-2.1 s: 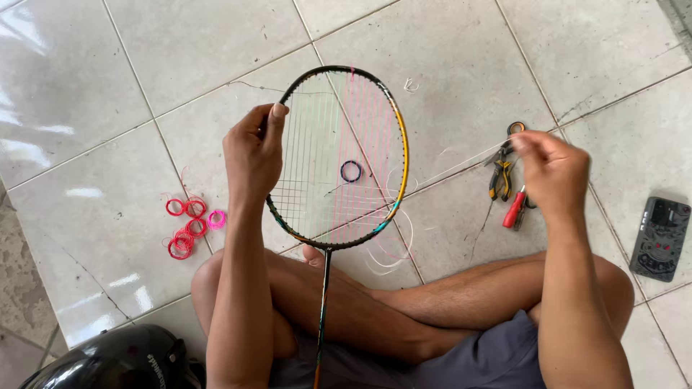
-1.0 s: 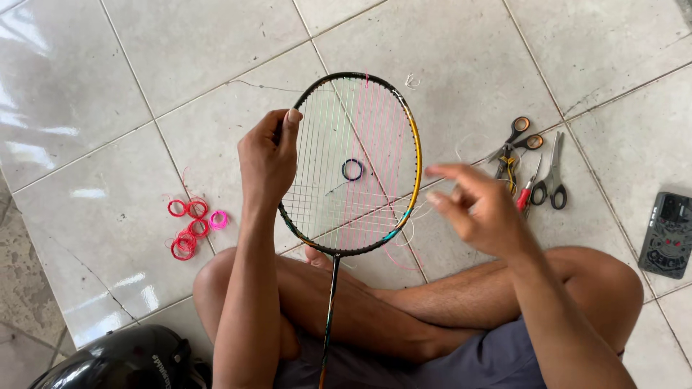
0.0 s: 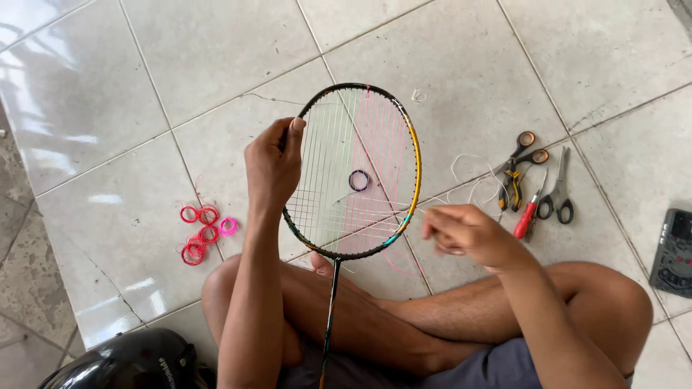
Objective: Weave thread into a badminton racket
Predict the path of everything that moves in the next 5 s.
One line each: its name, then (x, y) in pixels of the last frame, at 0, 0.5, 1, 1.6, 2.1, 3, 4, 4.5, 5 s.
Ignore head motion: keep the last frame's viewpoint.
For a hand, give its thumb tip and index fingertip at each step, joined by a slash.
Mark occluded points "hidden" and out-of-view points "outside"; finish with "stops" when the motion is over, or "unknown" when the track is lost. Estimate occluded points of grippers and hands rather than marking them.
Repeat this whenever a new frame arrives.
badminton racket: (350, 186) (350, 186) (387, 186) (423, 158) (424, 160) (384, 102) (396, 118) stops
white racket string: (441, 197) (448, 186) (469, 189) (476, 180) (480, 179) (412, 209) (450, 189) (411, 220) (433, 194)
left hand: (294, 120)/(303, 124) (298, 122)/(306, 128) (327, 142)/(329, 166) (389, 199)/(377, 169) (401, 228)/(409, 175) (369, 162)/(406, 178) (382, 176)/(377, 209) (388, 181)/(391, 209) (383, 180)/(389, 206)
right hand: (426, 211)/(425, 239) (431, 207)/(443, 217) (470, 185)/(518, 207) (500, 171)/(542, 191) (509, 166)/(535, 189) (411, 229)/(406, 223) (495, 178)/(486, 174) (427, 215)/(420, 217) (457, 225)/(443, 230)

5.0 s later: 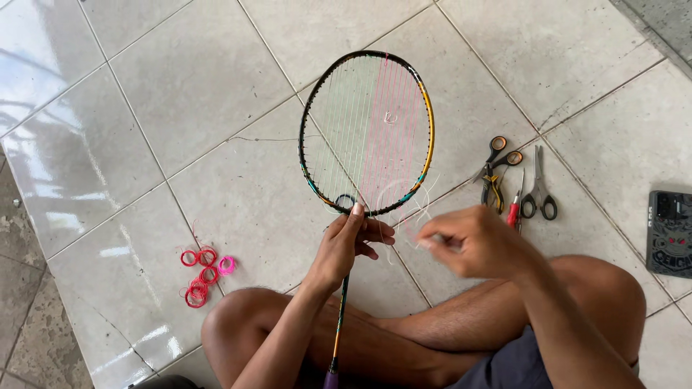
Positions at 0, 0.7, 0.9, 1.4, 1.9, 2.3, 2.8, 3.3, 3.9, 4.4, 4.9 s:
badminton racket: (363, 148) (371, 148) (368, 148) (367, 149) (369, 147) (367, 148) (364, 149) (372, 157) (380, 162) (390, 171) (399, 178)
white racket string: (402, 211) (408, 224) (415, 222) (404, 269) (416, 214) (437, 197) (428, 192) (428, 213) (436, 233) (433, 224) (417, 242)
left hand: (357, 203)/(368, 227) (368, 210)/(372, 243) (366, 206)/(372, 241) (361, 203)/(372, 231) (369, 213)/(372, 245) (367, 213)/(355, 244) (363, 210)/(350, 247) (377, 228)/(377, 245) (375, 233)/(380, 241) (387, 244)/(384, 249) (401, 254)/(403, 254)
right hand: (429, 237)/(416, 244) (469, 179)/(460, 175) (541, 140)/(536, 135) (404, 289)/(395, 294) (445, 203)/(434, 204) (518, 143)/(517, 139) (506, 156)/(518, 157) (465, 177)/(464, 169) (463, 183)/(460, 181) (461, 194)/(456, 170) (447, 195)/(452, 174)

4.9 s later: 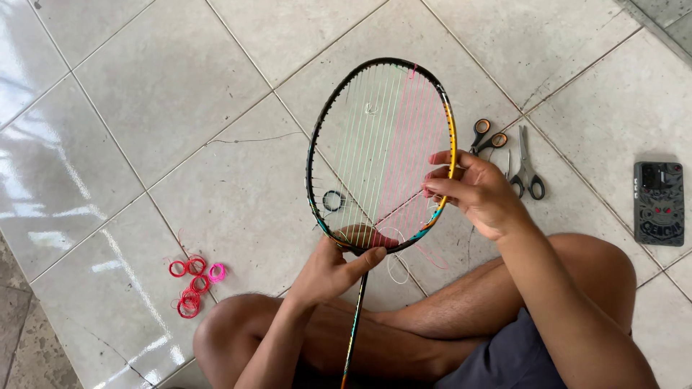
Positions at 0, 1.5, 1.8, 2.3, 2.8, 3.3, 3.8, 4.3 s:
badminton racket: (379, 171) (391, 246) (397, 251) (402, 253) (406, 257) (409, 260) (409, 261) (415, 266)
white racket string: (403, 234) (431, 233) (439, 234) (442, 235) (440, 236) (439, 239) (439, 242) (445, 246)
left hand: (387, 249)/(388, 249) (367, 251)/(351, 216) (366, 255)/(353, 217) (374, 258)/(360, 218) (380, 260)/(367, 220) (385, 263)/(373, 225) (388, 263)/(377, 224) (394, 270)/(383, 231)
right hand: (430, 184)/(433, 163) (429, 194)/(424, 158) (433, 193)/(424, 156) (426, 187)/(417, 153) (420, 187)/(410, 155) (419, 190)/(408, 159) (415, 188)/(406, 162) (413, 195)/(403, 170)

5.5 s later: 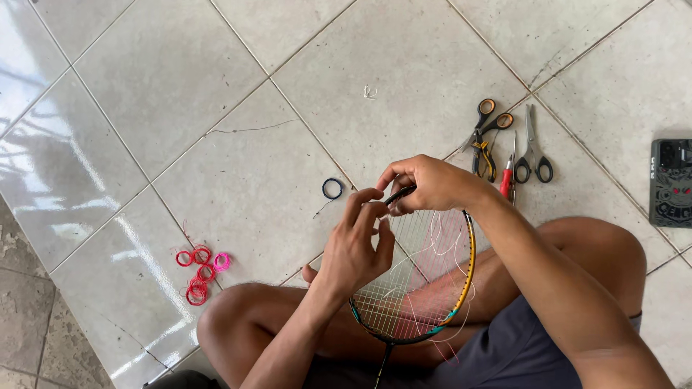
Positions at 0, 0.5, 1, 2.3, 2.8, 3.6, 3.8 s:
badminton racket: (411, 274) (412, 278) (429, 231) (432, 210) (369, 210) (331, 209) (330, 210)
white racket string: (439, 241) (438, 246) (432, 220) (393, 222) (377, 234) (427, 234) (433, 233)
left hand: (383, 220)/(386, 219) (381, 214)/(384, 212) (386, 242)/(387, 207) (386, 240)/(382, 212) (335, 167)/(337, 154) (261, 161)/(272, 185) (263, 161)/(272, 185)
right hand: (393, 214)/(377, 192) (391, 220)/(371, 198) (404, 168)/(409, 167) (386, 204)/(384, 201) (391, 233)/(386, 235) (412, 208)/(410, 207) (410, 209)/(411, 210)

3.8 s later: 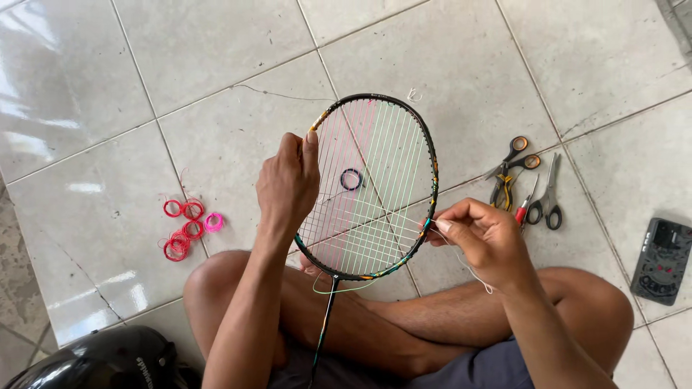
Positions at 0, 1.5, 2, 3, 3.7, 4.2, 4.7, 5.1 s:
badminton racket: (360, 201) (372, 204) (385, 214) (407, 240) (412, 250) (417, 255) (421, 259) (424, 266)
white racket string: (456, 251) (455, 243) (460, 244) (459, 236) (459, 234) (464, 232) (464, 230) (448, 234)
left hand: (310, 132)/(307, 158) (330, 140)/(326, 157) (367, 161)/(351, 163) (404, 227)/(374, 190) (415, 238)/(390, 197) (419, 242)/(393, 201) (421, 246)/(397, 206) (423, 253)/(402, 212)
right hand: (440, 222)/(439, 223) (424, 218)/(431, 197) (428, 222)/(429, 195) (454, 198)/(451, 169) (449, 198)/(449, 170) (448, 195)/(447, 164) (445, 193)/(440, 164) (440, 197)/(436, 171)

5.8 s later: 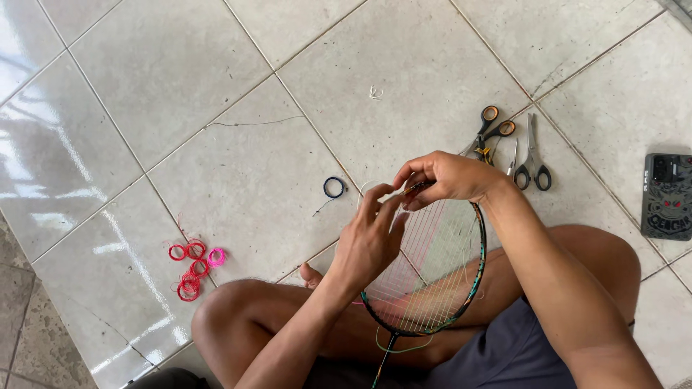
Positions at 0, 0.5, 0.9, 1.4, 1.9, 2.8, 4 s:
badminton racket: (419, 268) (439, 230) (438, 215) (442, 214) (445, 215) (318, 204) (301, 206)
white racket string: (416, 224) (384, 257) (374, 213) (376, 215) (381, 220) (393, 198) (416, 169)
left hand: (405, 218)/(401, 196) (397, 232)/(402, 214) (392, 222)/(390, 192) (400, 231)/(396, 196) (407, 236)/(402, 198) (258, 148)/(263, 165) (238, 154)/(246, 161)
right hand: (409, 212)/(395, 191) (413, 171)/(417, 168) (410, 189)/(403, 187) (407, 196)/(407, 196) (398, 197)/(403, 177) (488, 156)/(485, 157) (499, 123)/(496, 131)

